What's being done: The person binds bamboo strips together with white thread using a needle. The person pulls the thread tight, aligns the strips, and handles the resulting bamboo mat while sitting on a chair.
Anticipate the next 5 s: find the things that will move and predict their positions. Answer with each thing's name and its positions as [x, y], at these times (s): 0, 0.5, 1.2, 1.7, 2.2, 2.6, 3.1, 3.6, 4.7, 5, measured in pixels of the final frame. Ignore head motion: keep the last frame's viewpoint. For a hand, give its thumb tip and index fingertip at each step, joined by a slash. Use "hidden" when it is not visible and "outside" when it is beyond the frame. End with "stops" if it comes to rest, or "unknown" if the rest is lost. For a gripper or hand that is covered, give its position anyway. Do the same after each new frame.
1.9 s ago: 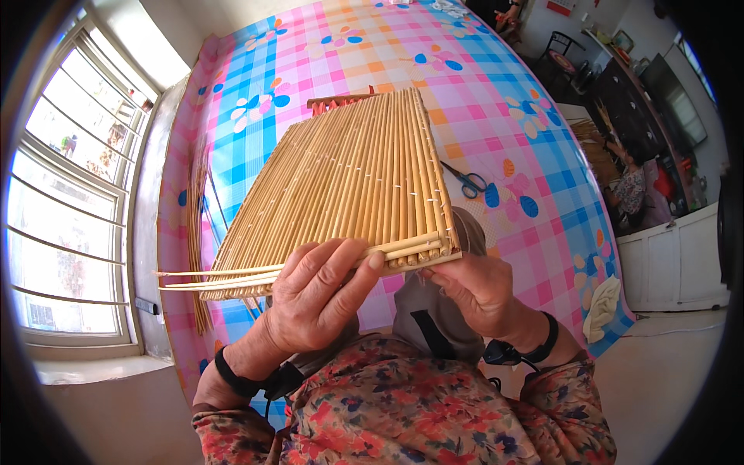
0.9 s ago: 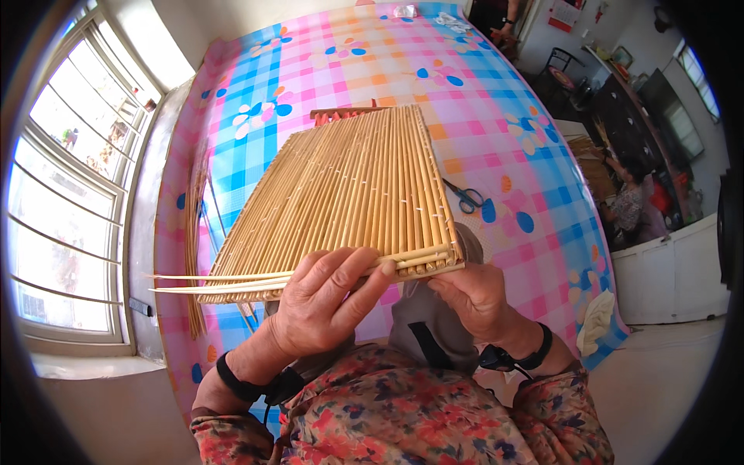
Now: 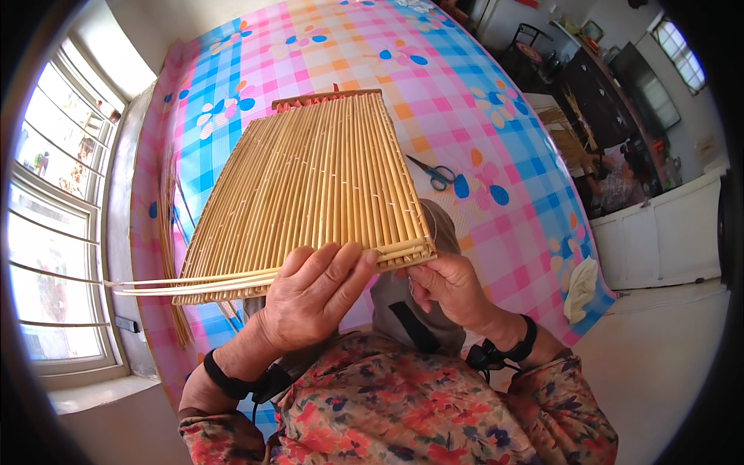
bunch of long bamboo strips: [273, 277] [271, 276] [269, 277] [267, 277] [259, 284] [255, 279] [270, 278] [266, 280] [255, 274] [256, 272]
needle with white thread: [432, 221] [431, 219] [432, 222] [433, 220] [430, 219] [432, 217] [434, 219] [434, 224] [433, 224] [435, 284]
left hand: [344, 288]/[367, 254] [356, 288]/[381, 256] [353, 280]/[375, 249] [347, 281]/[367, 248] [342, 290]/[358, 265] [328, 290]/[345, 264] [343, 287]/[364, 253] [334, 295]/[355, 264] [337, 283]/[361, 249] [346, 285]/[370, 252]
right hand: [409, 272]/[392, 267] [420, 248]/[404, 266] [416, 263]/[402, 261] [403, 264]/[388, 260] [389, 273]/[376, 274] [379, 275]/[360, 278] [405, 269]/[393, 270] [399, 269]/[384, 270] [419, 256]/[399, 249] [433, 237]/[438, 229]

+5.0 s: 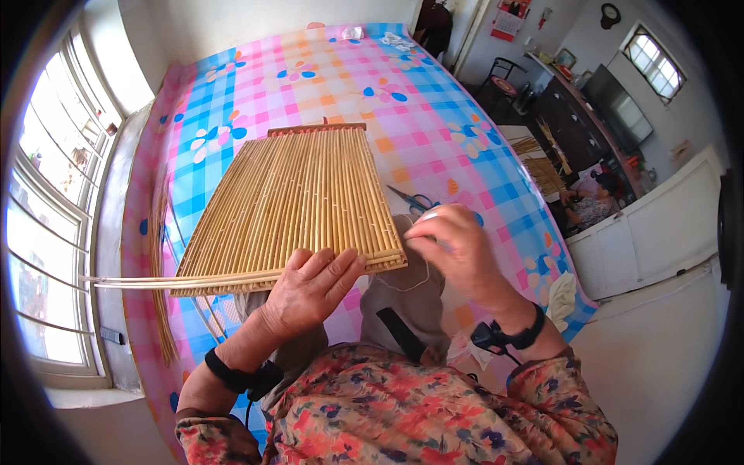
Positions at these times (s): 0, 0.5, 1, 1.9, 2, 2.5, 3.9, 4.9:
bamboo mat: [298, 207] [287, 209] [280, 209] [290, 206] [285, 211] [279, 214] [283, 209] [306, 209]
bunch of long bamboo strips: [253, 277] [251, 276] [251, 266] [242, 270] [239, 274] [240, 277] [222, 279] [240, 281]
needle with white thread: [416, 285] hidden hidden [435, 166] [432, 187] [377, 265] [329, 231] [387, 247]
left hand: [335, 291]/[357, 259] [335, 290]/[357, 254] [324, 272]/[342, 226] [333, 296]/[355, 265] [332, 294]/[355, 264] [334, 299]/[354, 270] [351, 305]/[360, 286] [323, 300]/[329, 280]
right hand: [413, 244]/[417, 236] [359, 243]/[370, 240] [327, 208]/[340, 204] outside outside [387, 267]/[386, 257] [314, 176]/[312, 190] [384, 201]/[373, 206]

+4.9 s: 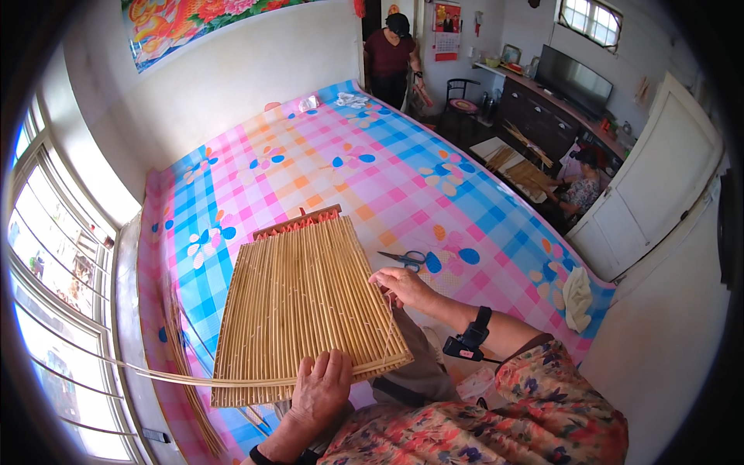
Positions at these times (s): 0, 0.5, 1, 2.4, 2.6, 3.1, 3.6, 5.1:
needle with white thread: [389, 316] [402, 319] [411, 320] [396, 316] [397, 320] [385, 339] [391, 332] [390, 330]
left hand: [343, 381]/[343, 364] [358, 385]/[357, 354] [335, 392]/[331, 363] [342, 395]/[339, 368] [337, 393]/[337, 365] [327, 390]/[327, 365] [326, 397]/[320, 372] [328, 398]/[318, 369]
right hand: [375, 277]/[367, 283] [390, 276]/[384, 281] [393, 279]/[387, 280] [363, 288]/[361, 285] [372, 283]/[370, 280] [378, 312]/[377, 307] [390, 301]/[388, 296] [381, 301]/[380, 294]

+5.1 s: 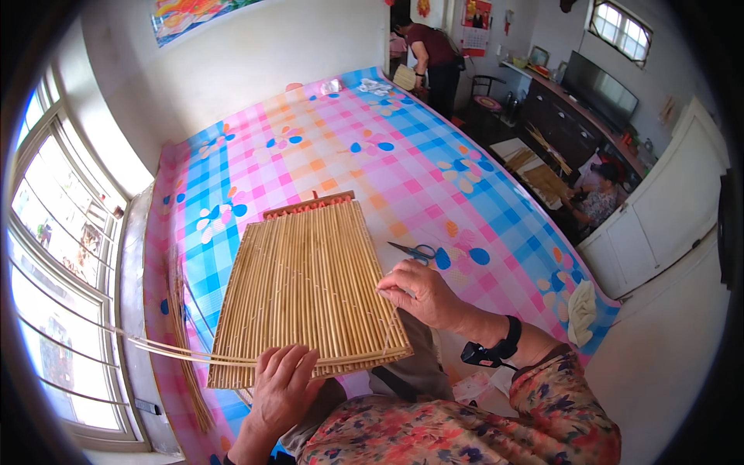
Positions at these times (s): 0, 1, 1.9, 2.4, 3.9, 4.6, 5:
bunch of long bamboo strips: [256, 363] [244, 361] [248, 360] [239, 358] [257, 360] stops
needle with white thread: [391, 323] [354, 329] [355, 304] [343, 304] [356, 303] stops
left hand: [320, 384]/[313, 354] [303, 350]/[306, 339] [302, 371]/[308, 350] [278, 365]/[284, 354] [322, 375]/[320, 354] [327, 376]/[322, 362] [322, 371]/[319, 348]
right hand: [385, 293]/[384, 286] [374, 321]/[362, 318] [369, 239]/[365, 223] [341, 233]/[338, 222] [388, 166]/[378, 156] [355, 242]/[337, 225] [407, 259]/[393, 240]

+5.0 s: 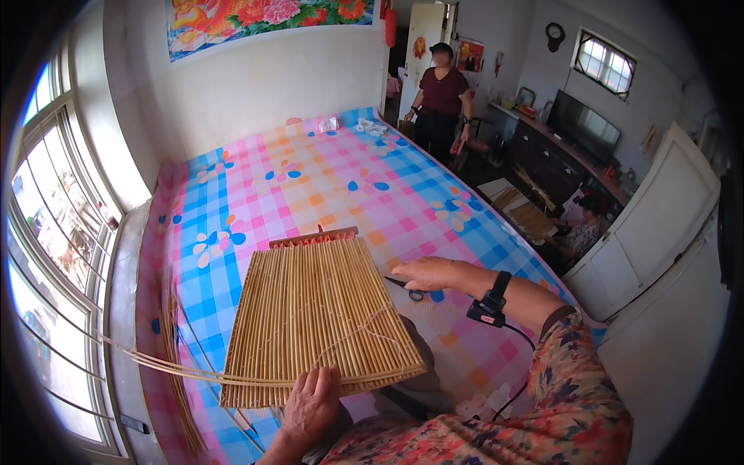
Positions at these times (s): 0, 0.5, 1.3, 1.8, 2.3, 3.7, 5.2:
bunch of long bamboo strips: [267, 382] [269, 383] [271, 384] [271, 385] [269, 384] [272, 389] [285, 380]
left hand: [334, 395]/[331, 372] [333, 394]/[332, 372] [332, 392]/[329, 372] [334, 394]/[330, 375] [332, 396]/[328, 377] [320, 401]/[325, 375] [344, 355]/[361, 342]
right hand: [409, 291]/[396, 273] [372, 302]/[356, 284] [365, 304]/[351, 287] [364, 304]/[351, 289] [368, 306]/[355, 292] [427, 318]/[425, 309] [367, 344]/[357, 338]

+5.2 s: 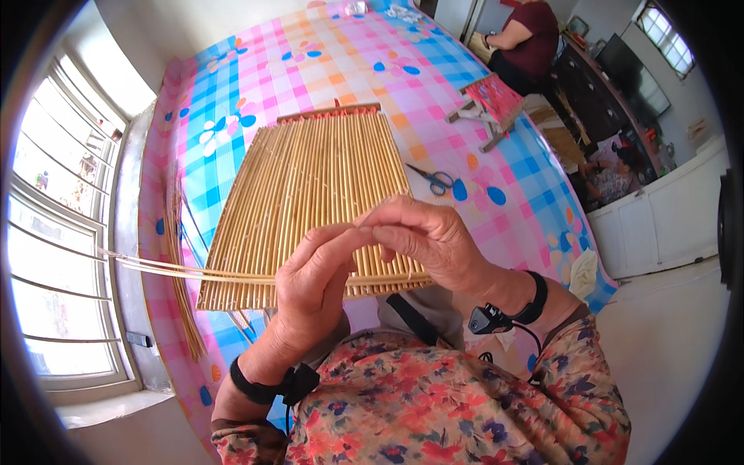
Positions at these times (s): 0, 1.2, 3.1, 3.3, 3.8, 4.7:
bamboo mat: [312, 203] [318, 217] stops
bunch of long bamboo strips: [265, 279] [280, 288] [282, 296] stops
needle with white thread: [360, 226] [497, 378] [412, 287] [412, 287] [410, 285] [426, 310]
left hand: [342, 250]/[365, 235] [359, 286]/[363, 275] [349, 300]/[365, 284] [348, 301]/[366, 284] [351, 303]/[364, 283] [358, 293]/[368, 276]
right hand: [373, 238]/[361, 228] [641, 429]/[641, 429] [414, 305]/[415, 292] [414, 305]/[416, 292] [411, 298]/[414, 293] [426, 300]/[425, 287]

